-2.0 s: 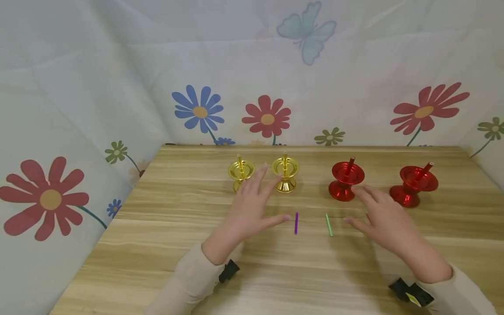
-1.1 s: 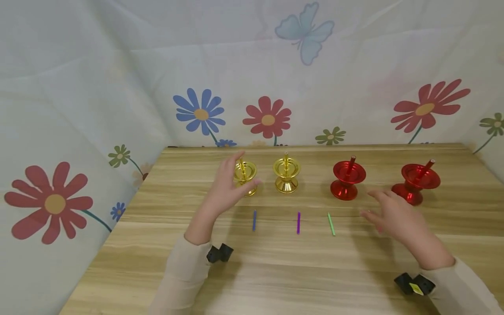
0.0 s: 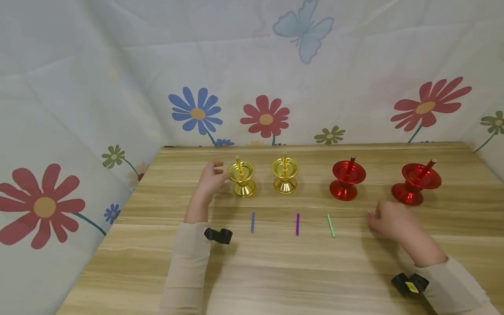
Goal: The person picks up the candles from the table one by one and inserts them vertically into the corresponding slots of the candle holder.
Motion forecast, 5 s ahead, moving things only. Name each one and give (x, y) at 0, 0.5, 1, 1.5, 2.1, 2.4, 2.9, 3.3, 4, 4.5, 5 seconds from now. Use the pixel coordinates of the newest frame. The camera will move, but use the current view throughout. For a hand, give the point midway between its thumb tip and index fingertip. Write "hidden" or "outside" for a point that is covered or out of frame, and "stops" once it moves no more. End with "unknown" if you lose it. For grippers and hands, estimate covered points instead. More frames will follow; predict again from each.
pink candle: (375, 222) (372, 217) (371, 219) (372, 219) (368, 214) (355, 210) (329, 196) (304, 188) (283, 172) (263, 166) (250, 157)
right hand: (365, 218) (367, 220) (365, 223) (367, 224) (361, 220) (345, 212) (321, 200) (296, 192) (275, 176) (257, 170) (244, 160)

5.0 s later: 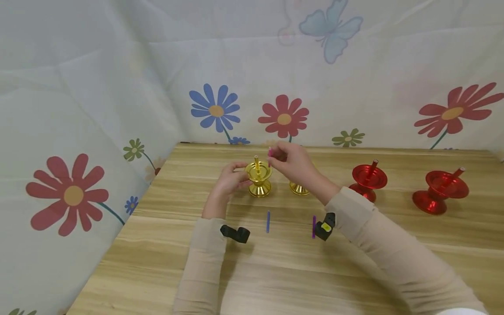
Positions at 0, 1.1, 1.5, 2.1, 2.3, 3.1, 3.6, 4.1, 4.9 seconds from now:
pink candle: (270, 157) (256, 151) stops
left hand: (244, 170) (244, 169) (245, 170) (244, 170) (244, 170) (244, 168) (227, 162) (232, 153) (270, 161)
right hand: (264, 159) (250, 148) (250, 150) (248, 150) (249, 150) (249, 151) (259, 145) (274, 142) (303, 159)

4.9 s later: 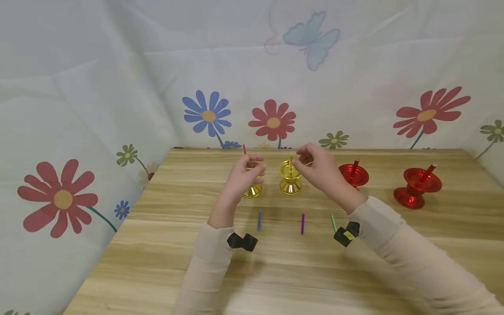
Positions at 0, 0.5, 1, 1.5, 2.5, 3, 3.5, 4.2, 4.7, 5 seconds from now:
green candle: (334, 224) (334, 224) (334, 224) (334, 224) (336, 224) (334, 220) (334, 221) (336, 210) (330, 197) (326, 191)
left hand: (260, 162) (270, 161) (273, 159) (272, 162) (276, 167) stops
right hand: (289, 159) (307, 169) (319, 187) (326, 211) (330, 224) (333, 226) (332, 226) (329, 214) (329, 203) (324, 196)

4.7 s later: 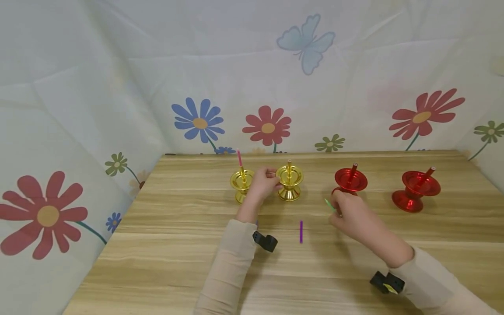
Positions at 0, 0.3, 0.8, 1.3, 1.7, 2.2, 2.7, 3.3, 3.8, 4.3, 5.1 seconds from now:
green candle: (330, 206) (327, 200) (322, 185) (317, 181) (310, 174) (303, 160) (297, 153) (291, 150) (289, 153) stops
right hand: (328, 210) (323, 203) (317, 190) (311, 182) (304, 174) (296, 161) (290, 152) (283, 148) (284, 153) stops

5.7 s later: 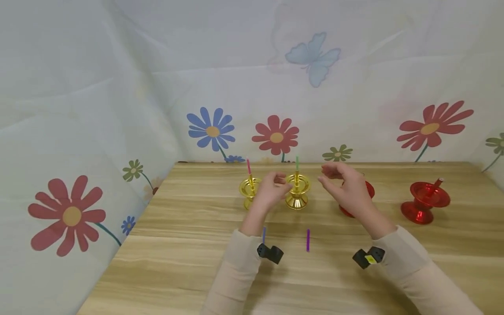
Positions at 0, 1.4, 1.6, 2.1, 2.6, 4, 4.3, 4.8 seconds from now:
purple candle: (308, 240) (308, 240) (308, 240) (308, 240) (307, 238) (308, 228) (308, 224) (310, 214)
left hand: (284, 180) (305, 207) (306, 214) (305, 237) (301, 237) (299, 232) (301, 231) (304, 218)
right hand: (314, 174) (353, 183) (352, 187) (351, 190) stops

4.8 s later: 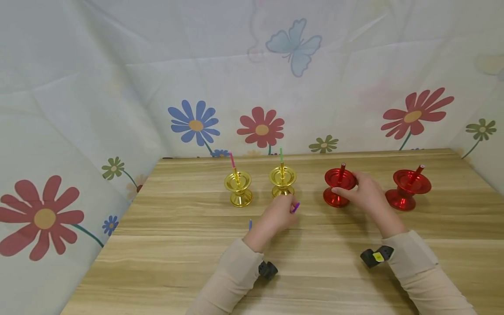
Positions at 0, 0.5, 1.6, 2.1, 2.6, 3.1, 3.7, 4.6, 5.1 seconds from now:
purple candle: (295, 207) (297, 203) (310, 185) (319, 167) (328, 157) (339, 155) (344, 154) stops
left hand: (290, 211) (292, 205) (305, 188) (315, 170) (324, 158) (333, 155) (338, 153) stops

